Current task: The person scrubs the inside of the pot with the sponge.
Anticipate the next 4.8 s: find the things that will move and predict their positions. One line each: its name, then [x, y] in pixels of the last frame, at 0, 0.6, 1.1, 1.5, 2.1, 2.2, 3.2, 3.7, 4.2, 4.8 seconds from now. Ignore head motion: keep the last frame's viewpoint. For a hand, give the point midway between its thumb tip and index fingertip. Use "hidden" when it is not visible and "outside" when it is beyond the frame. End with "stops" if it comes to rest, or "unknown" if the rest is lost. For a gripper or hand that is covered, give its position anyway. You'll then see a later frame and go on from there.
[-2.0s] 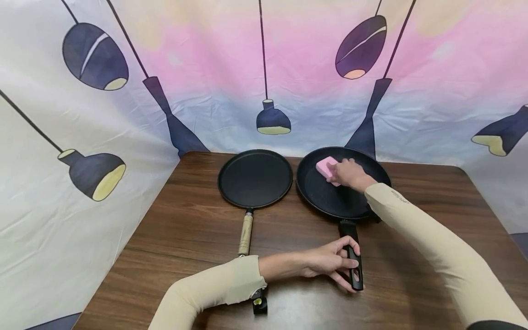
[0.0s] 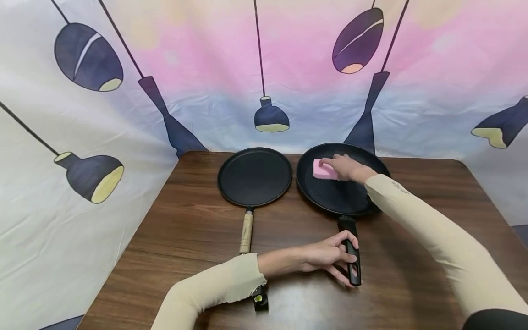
pink sponge: [326, 170] [339, 196] [330, 174] [338, 200] [340, 181] [342, 193] [336, 197] [349, 166] [344, 164] [339, 162]
right hand: [323, 173] [335, 194] [328, 175] [335, 199] [336, 182] [337, 192] [332, 197] [346, 170] unknown

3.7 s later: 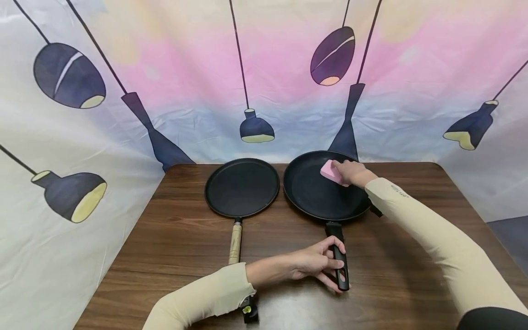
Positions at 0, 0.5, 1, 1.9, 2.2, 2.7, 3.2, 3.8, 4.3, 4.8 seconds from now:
pink sponge: [333, 171] [329, 170] [324, 168] [301, 178] [329, 164] [358, 194] [342, 212] [306, 176] [327, 180] [350, 184]

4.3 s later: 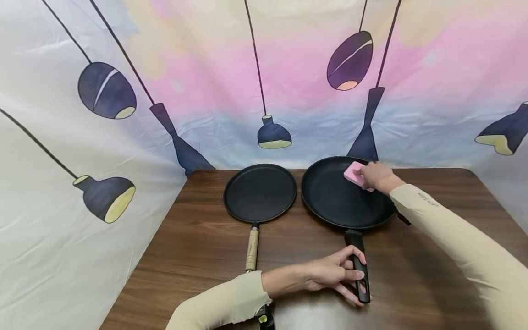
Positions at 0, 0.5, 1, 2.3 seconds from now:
pink sponge: [345, 185] [370, 190] [375, 184] [424, 196]

